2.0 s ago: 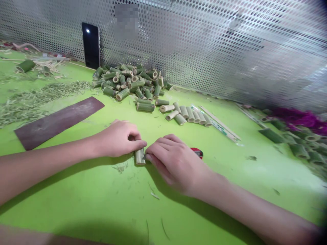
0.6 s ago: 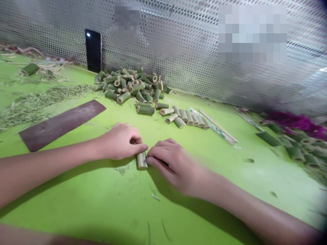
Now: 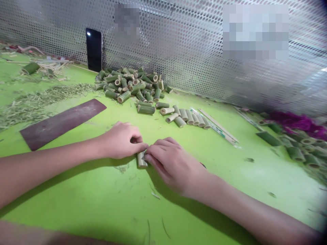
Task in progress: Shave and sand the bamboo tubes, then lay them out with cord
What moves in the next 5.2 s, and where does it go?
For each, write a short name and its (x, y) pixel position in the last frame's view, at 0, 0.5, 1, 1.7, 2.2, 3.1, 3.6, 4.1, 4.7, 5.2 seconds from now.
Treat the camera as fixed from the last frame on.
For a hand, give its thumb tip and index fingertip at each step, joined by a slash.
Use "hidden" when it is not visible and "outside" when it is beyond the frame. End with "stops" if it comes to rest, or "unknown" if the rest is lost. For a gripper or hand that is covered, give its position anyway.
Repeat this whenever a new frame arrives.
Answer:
red utility knife: (175, 161) (172, 161) (173, 161) (172, 160) (171, 160) (167, 164) (174, 182) (167, 164) (167, 163) (169, 166)
left hand: (148, 145)/(136, 151) (150, 148)/(138, 153) (149, 146)/(137, 151) (147, 147)/(138, 152) (148, 145)/(138, 150) (151, 145)/(136, 151) (150, 144)/(136, 149) (150, 144)/(134, 149) (151, 144)/(133, 149) (146, 133)/(132, 145)
right hand: (145, 155)/(149, 164) (145, 159)/(151, 171) (148, 158)/(151, 166) (147, 159)/(149, 168) (155, 154)/(153, 152) (151, 161)/(160, 169) (159, 179)/(171, 189) (150, 160)/(156, 167) (151, 161)/(158, 167) (155, 167)/(162, 172)

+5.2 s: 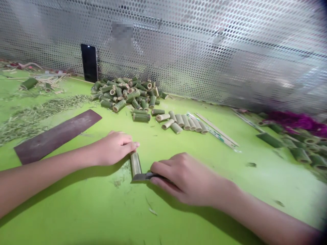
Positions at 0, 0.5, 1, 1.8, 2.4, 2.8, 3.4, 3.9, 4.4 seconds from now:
short shaved bamboo tube: (135, 164) (130, 170) (137, 170) (133, 164) (136, 161) (137, 163) stops
red utility knife: (165, 176) (169, 158) (174, 150) (168, 156) (167, 162) (168, 161) (171, 168) (172, 169) (174, 165)
left hand: (140, 142)/(127, 155) (140, 151)/(131, 151) (129, 167)/(142, 167) (138, 174)/(141, 160) (143, 175)/(145, 152) (144, 176)/(145, 153) (143, 178)/(145, 156) stops
right hand: (150, 178)/(158, 182) (158, 155)/(163, 160) (164, 146)/(167, 152) (158, 154)/(165, 159) (148, 167)/(146, 164) (149, 161)/(147, 161) (147, 165)/(152, 175) (145, 167)/(152, 176) (148, 164)/(153, 174)

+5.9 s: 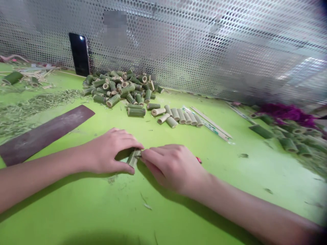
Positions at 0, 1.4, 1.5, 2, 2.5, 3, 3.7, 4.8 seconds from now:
short shaved bamboo tube: (133, 159) (134, 157) (134, 158) (134, 158) (134, 157) (134, 157) (131, 142) (139, 153)
red utility knife: (170, 159) (171, 165) (170, 158) (170, 165) (171, 158) (170, 163) (180, 141) (182, 139)
left hand: (139, 174)/(143, 151) (139, 173)/(143, 150) (139, 173)/(143, 150) (140, 173)/(144, 149) (139, 173)/(143, 147) (139, 172)/(143, 147) (133, 155)/(140, 132) (135, 167)/(143, 153)
right hand: (142, 161)/(148, 171) (142, 161)/(150, 171) (143, 160)/(150, 170) (142, 162)/(151, 171) (143, 161)/(150, 170) (144, 161)/(151, 171) (158, 136)/(158, 142) (139, 158)/(135, 151)

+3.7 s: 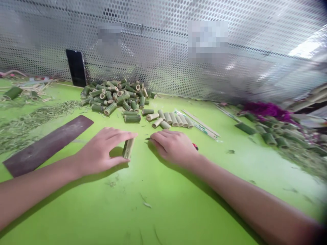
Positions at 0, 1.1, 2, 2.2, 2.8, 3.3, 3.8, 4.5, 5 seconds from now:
short shaved bamboo tube: (128, 148) (136, 157) (136, 157) (136, 157) (136, 158) (136, 156) (134, 156) (132, 155) (133, 153)
left hand: (131, 159)/(136, 137) (133, 170)/(140, 156) (123, 162)/(126, 164) (122, 161)/(126, 163) (128, 161)/(134, 157) (128, 160)/(137, 154) (126, 160)/(135, 154) (126, 161)/(133, 152) (126, 160)/(134, 151)
right hand: (153, 140)/(154, 145) (136, 161)/(133, 155) unknown

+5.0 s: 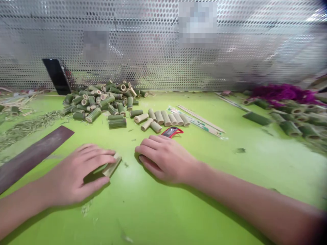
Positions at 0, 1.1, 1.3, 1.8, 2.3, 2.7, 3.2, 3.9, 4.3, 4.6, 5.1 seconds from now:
short shaved bamboo tube: (112, 165) (100, 174) (100, 174) (103, 171) (103, 170) (106, 167) stops
left hand: (106, 174)/(116, 162) (109, 183)/(112, 171) (108, 183)/(114, 164) (106, 179)/(111, 161) (105, 176)/(111, 160) (105, 171)/(112, 160) (106, 174)/(112, 158) (108, 173)/(115, 159) (108, 172)/(115, 159) (107, 174)/(115, 160) (106, 175)/(113, 160)
right hand: (140, 157)/(138, 158) (140, 157)/(138, 158) (140, 157)/(138, 157) (140, 157)/(138, 157) (140, 157)/(139, 157) (140, 157)/(138, 157) (140, 157)/(139, 153) (142, 152)/(142, 151) (153, 109)/(150, 110) (177, 110)/(177, 110) (186, 126)/(179, 114)

